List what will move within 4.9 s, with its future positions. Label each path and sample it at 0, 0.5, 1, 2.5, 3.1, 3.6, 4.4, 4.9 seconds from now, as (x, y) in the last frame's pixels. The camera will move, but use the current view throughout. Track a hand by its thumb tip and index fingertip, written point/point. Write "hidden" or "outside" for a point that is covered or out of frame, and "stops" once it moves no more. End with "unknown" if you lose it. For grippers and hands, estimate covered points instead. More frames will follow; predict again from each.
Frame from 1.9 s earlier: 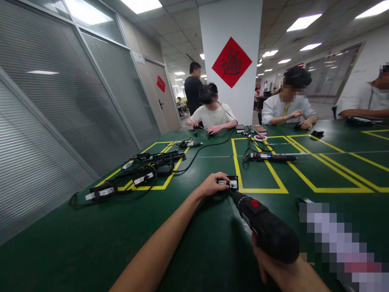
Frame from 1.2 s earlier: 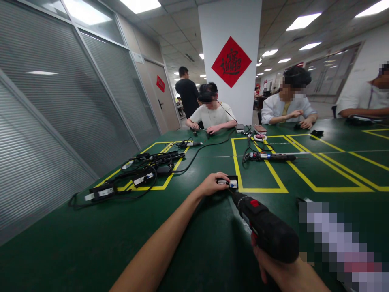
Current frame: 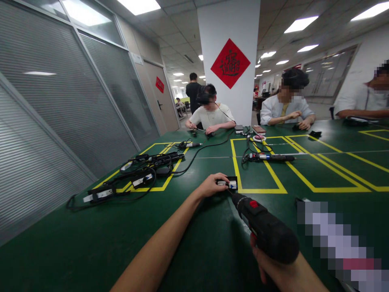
black and red cordless drill: (264, 226) (264, 227) (264, 227) (264, 226) (264, 227) (265, 226) (266, 234) (269, 228)
right hand: (253, 241)/(253, 244) (251, 245)/(252, 245) (252, 246)/(252, 247) (248, 245)/(249, 245) (250, 246)/(250, 247) (251, 245)/(252, 253) (257, 259)/(257, 251) (258, 252)/(258, 248)

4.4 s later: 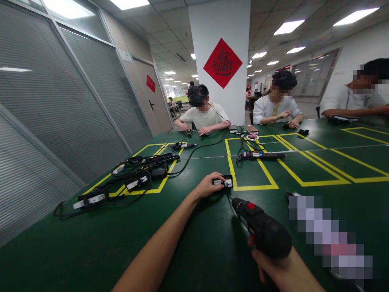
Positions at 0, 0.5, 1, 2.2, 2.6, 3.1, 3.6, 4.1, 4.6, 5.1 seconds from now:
black and red cordless drill: (260, 226) (262, 221) (263, 220) stops
right hand: (252, 249)/(252, 243) (253, 243)/(253, 240) (253, 244)/(252, 234) (258, 242)/(255, 237) (254, 244)/(252, 239) (255, 241)/(252, 237) (256, 242)/(252, 240) (257, 243)/(253, 238) (256, 242)/(252, 237) (256, 240)/(253, 236)

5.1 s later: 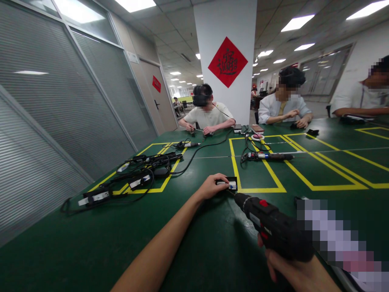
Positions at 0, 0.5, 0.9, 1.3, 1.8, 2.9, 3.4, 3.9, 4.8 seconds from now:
right hand: (262, 249)/(259, 245) (263, 252)/(258, 245) (265, 254)/(261, 245) (264, 256)/(259, 246) (264, 253)/(259, 247) (264, 253)/(260, 244) (262, 258)/(258, 248) (261, 251)/(259, 247) (264, 253)/(261, 246)

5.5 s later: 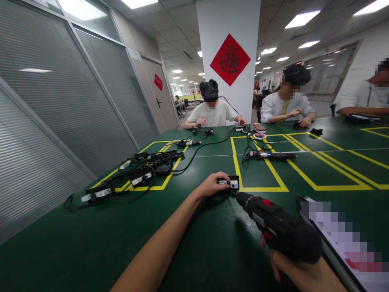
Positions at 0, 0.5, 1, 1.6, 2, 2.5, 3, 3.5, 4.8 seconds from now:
black and red cordless drill: (278, 226) (269, 229) (267, 230) (269, 231) (269, 230) (270, 226) stops
right hand: (271, 254)/(265, 247) (261, 250)/(259, 248) (256, 246)/(256, 243) (254, 246)/(255, 241) (253, 247)/(254, 234) (254, 246)/(254, 245) (254, 245)/(255, 248) (253, 243)/(253, 249) (255, 247)/(262, 259)

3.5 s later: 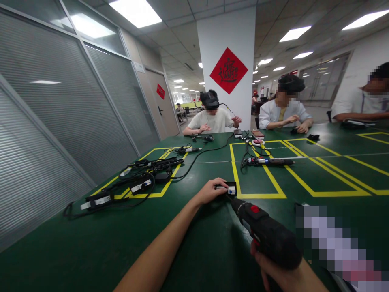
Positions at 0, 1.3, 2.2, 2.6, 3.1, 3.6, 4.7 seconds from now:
right hand: (249, 250)/(250, 256) (251, 254)/(257, 267) (251, 254)/(257, 265) (252, 254)/(257, 266) (252, 253)/(255, 265) (250, 253)/(255, 264) (253, 256)/(259, 270)

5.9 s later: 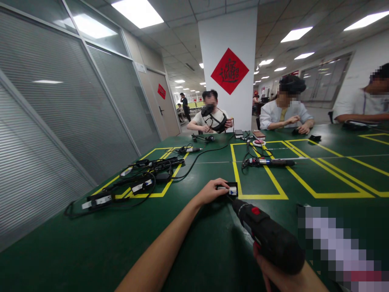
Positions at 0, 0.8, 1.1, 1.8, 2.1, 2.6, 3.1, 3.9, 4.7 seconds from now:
right hand: (254, 251)/(252, 252) (252, 252)/(255, 266) (252, 253)/(256, 267) (254, 250)/(253, 255) (253, 253)/(255, 262) (254, 251)/(257, 256) (252, 253)/(256, 257) (252, 252)/(254, 251) (253, 252)/(255, 255)

